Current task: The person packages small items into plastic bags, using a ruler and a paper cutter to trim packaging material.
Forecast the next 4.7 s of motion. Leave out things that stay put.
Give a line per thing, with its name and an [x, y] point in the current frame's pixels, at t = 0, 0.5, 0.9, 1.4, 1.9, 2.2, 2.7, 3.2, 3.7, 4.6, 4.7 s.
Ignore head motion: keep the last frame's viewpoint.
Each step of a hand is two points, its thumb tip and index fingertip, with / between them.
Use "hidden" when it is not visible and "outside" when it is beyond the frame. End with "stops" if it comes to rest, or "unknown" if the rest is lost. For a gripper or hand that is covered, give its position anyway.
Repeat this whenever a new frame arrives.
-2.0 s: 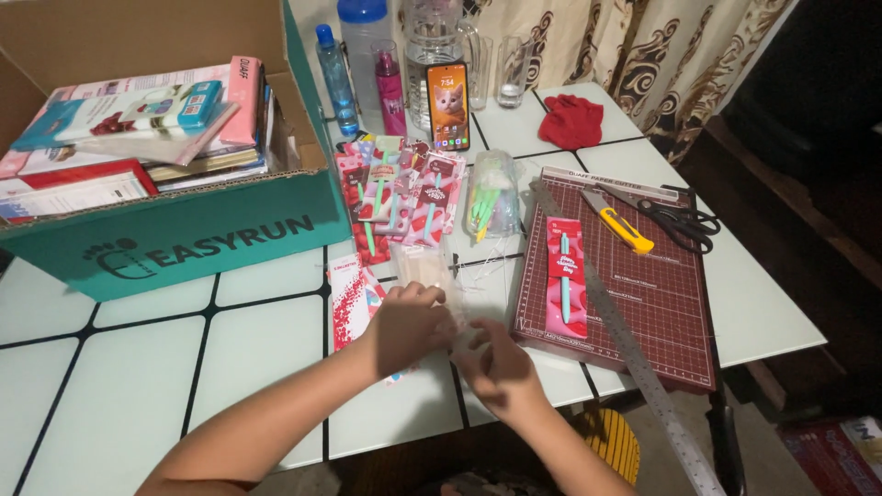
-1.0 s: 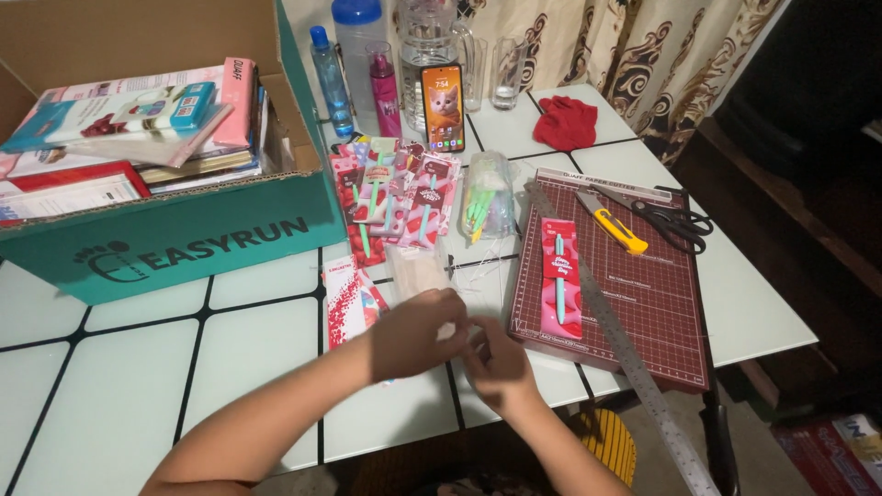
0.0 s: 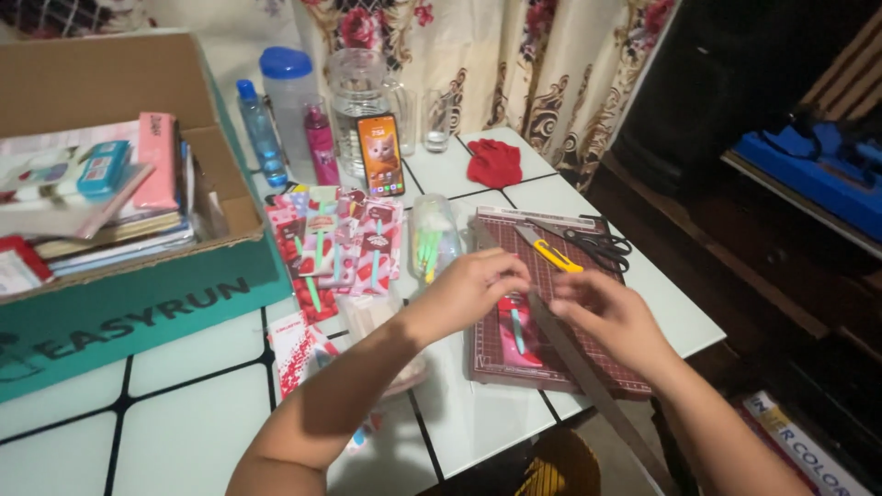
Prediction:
clear plastic sleeve: [513, 317] [499, 314] [501, 319] [502, 313] [494, 310] [482, 304] [471, 303] [471, 302] [480, 309] [509, 290] [520, 280]
red Valentine card with mint pen: [517, 322] [517, 322] [517, 322] [517, 322] [517, 322] [523, 327] [586, 208] [590, 205] [569, 219] [550, 263] [546, 295]
left hand: [527, 282]/[527, 277] [496, 261]/[500, 239] [511, 275]/[516, 252] [502, 258]/[503, 251] [498, 256]/[497, 251] [492, 249]/[493, 242] [492, 248]/[497, 244] [496, 252]/[500, 246] [506, 257]/[511, 254] [541, 206]/[540, 203] [553, 192]/[551, 190]
right hand: [552, 304]/[556, 284] [534, 268]/[527, 274] [523, 275]/[520, 267] [519, 270]/[515, 265] [526, 264]/[527, 271] [506, 294]/[519, 288] [609, 183]/[616, 191] [624, 171]/[625, 172] [593, 173]/[594, 175] [567, 195]/[569, 183] [584, 184]/[580, 183]

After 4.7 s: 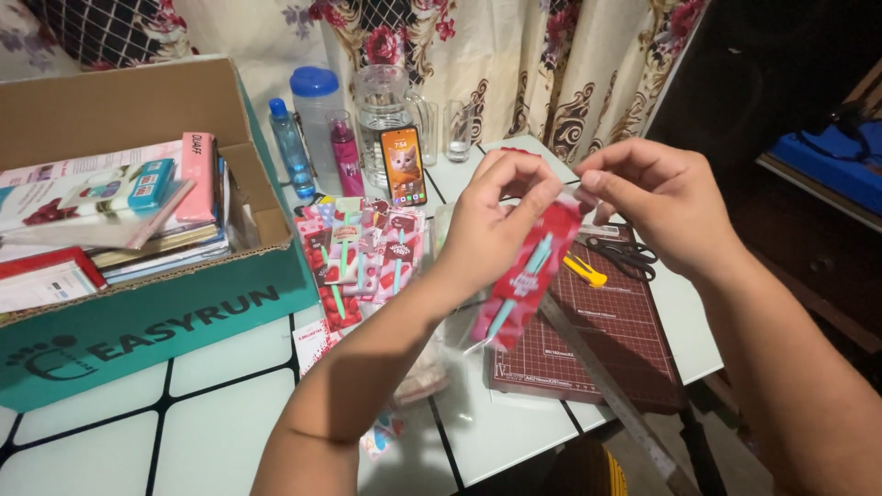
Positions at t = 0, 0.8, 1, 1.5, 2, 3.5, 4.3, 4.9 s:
clear plastic sleeve: [524, 273] [565, 243] [562, 242] [545, 242] [546, 252] [511, 268] [545, 227] [517, 318]
red Valentine card with mint pen: [528, 273] [567, 256] [562, 255] [545, 251] [546, 262] [510, 281] [548, 228] [514, 305]
left hand: [553, 187]/[552, 185] [570, 196]/[549, 137] [561, 192]/[565, 182] [538, 171]/[556, 162] [552, 218]/[560, 209] [491, 224]/[505, 223] [543, 194]/[555, 186] [512, 383]/[508, 391]
right hand: [586, 179]/[582, 178] [598, 157]/[600, 152] [603, 157]/[600, 151] [588, 185]/[585, 189] [577, 207]/[579, 209] [536, 265]/[535, 242] [582, 200]/[588, 192] [601, 438]/[593, 435]

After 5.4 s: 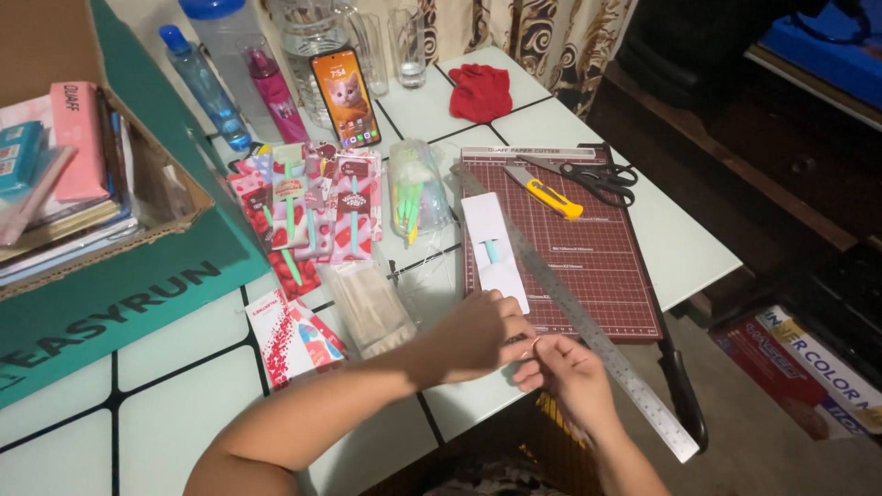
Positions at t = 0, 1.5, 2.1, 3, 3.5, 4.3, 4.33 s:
left hand: [532, 345]/[532, 335] [529, 363]/[522, 356] [528, 351]/[520, 353] [508, 337]/[501, 332] [501, 340]/[497, 343] [509, 327]/[504, 335] [510, 325]/[504, 334]
right hand: [542, 346]/[522, 351] [529, 364]/[508, 349] [512, 348]/[512, 333] [505, 327]/[501, 318] [499, 333]/[498, 327] [509, 327]/[505, 319] [508, 327]/[506, 320]

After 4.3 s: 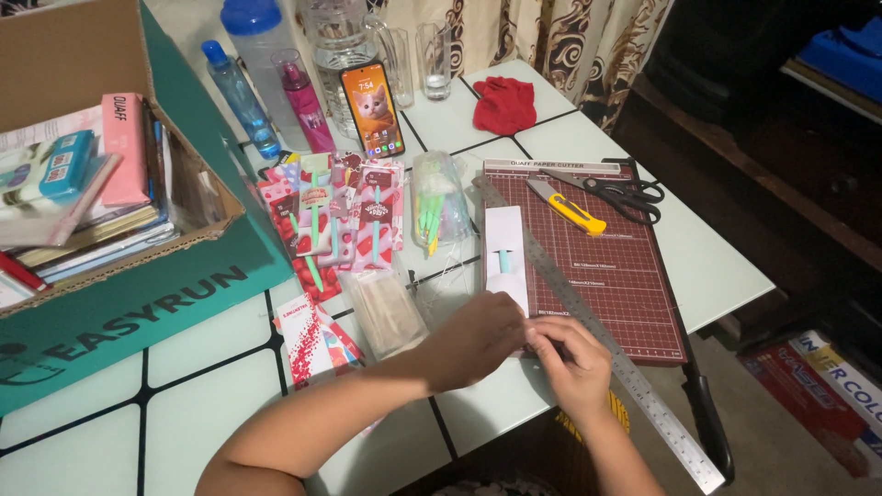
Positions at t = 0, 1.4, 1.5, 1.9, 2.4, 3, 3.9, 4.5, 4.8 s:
left hand: [531, 334]/[525, 343] [525, 345]/[519, 348] [526, 346]/[519, 348] [520, 353]/[518, 355] [458, 391]/[449, 390] [496, 364]/[504, 312] [497, 338]/[484, 347] [500, 328]/[480, 343] [503, 329]/[485, 335]
right hand: [529, 336]/[527, 329] [523, 341]/[524, 338] [523, 341]/[524, 338] [528, 340]/[526, 338] [540, 333]/[541, 328] [531, 361]/[535, 355] [524, 349]/[522, 334] [526, 333]/[530, 328] [527, 333]/[536, 321]

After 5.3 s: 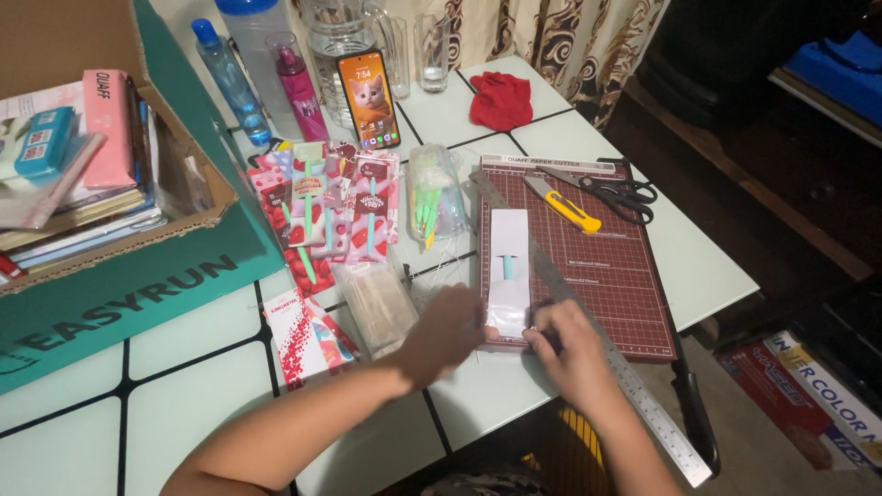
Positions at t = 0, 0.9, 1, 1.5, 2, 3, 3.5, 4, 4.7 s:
clear plastic sleeve: [509, 274] [518, 273] [517, 273] [517, 273] [518, 268] [348, 179] [339, 162] [366, 191] [366, 191]
red Valentine card with mint pen: [509, 270] [518, 273] [517, 273] [517, 273] [518, 266] [348, 179] [339, 162] [366, 191] [366, 191]
left hand: [494, 330]/[480, 335] [466, 353]/[495, 329] [468, 344]/[511, 321] [491, 356]/[511, 336] [506, 347]/[507, 302] [309, 136]/[308, 127] [383, 190]/[349, 150] [343, 339]/[317, 263] [268, 300]/[262, 260]
right hand: [531, 337]/[537, 332] [533, 368]/[519, 325] [531, 365]/[520, 322] [526, 360]/[535, 315] [534, 330]/[525, 308] [499, 306]/[493, 291] [495, 302]/[488, 291] [490, 302]/[482, 295] [484, 306]/[477, 301]

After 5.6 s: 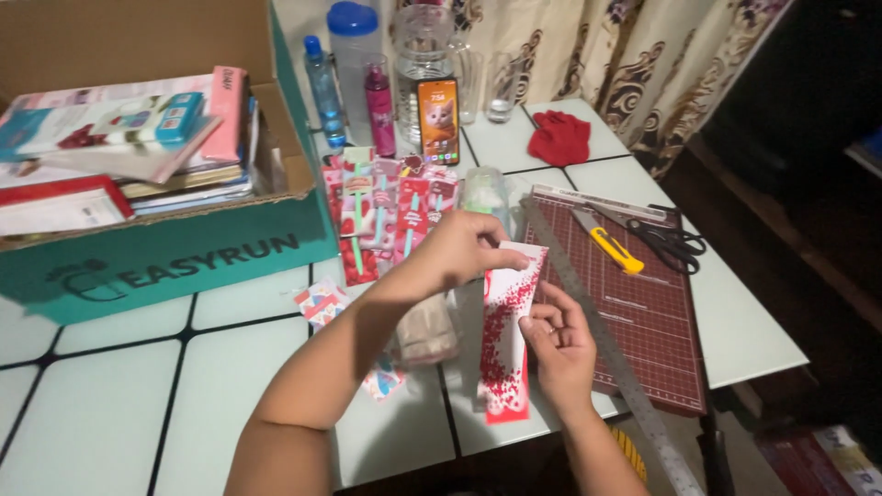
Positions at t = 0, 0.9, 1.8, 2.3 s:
white card with tiny red hearts: [507, 327] [567, 306] [598, 295] [609, 317]
red card with pink hearts: [509, 393] [513, 275] [555, 281] [570, 278]
left hand: [527, 265]/[502, 257] [497, 220]/[497, 205] [519, 301]/[509, 258] [530, 305]/[529, 299]
right hand: [524, 322]/[541, 288] [591, 302]/[579, 293] [611, 300]/[605, 303] [620, 308]/[610, 306]

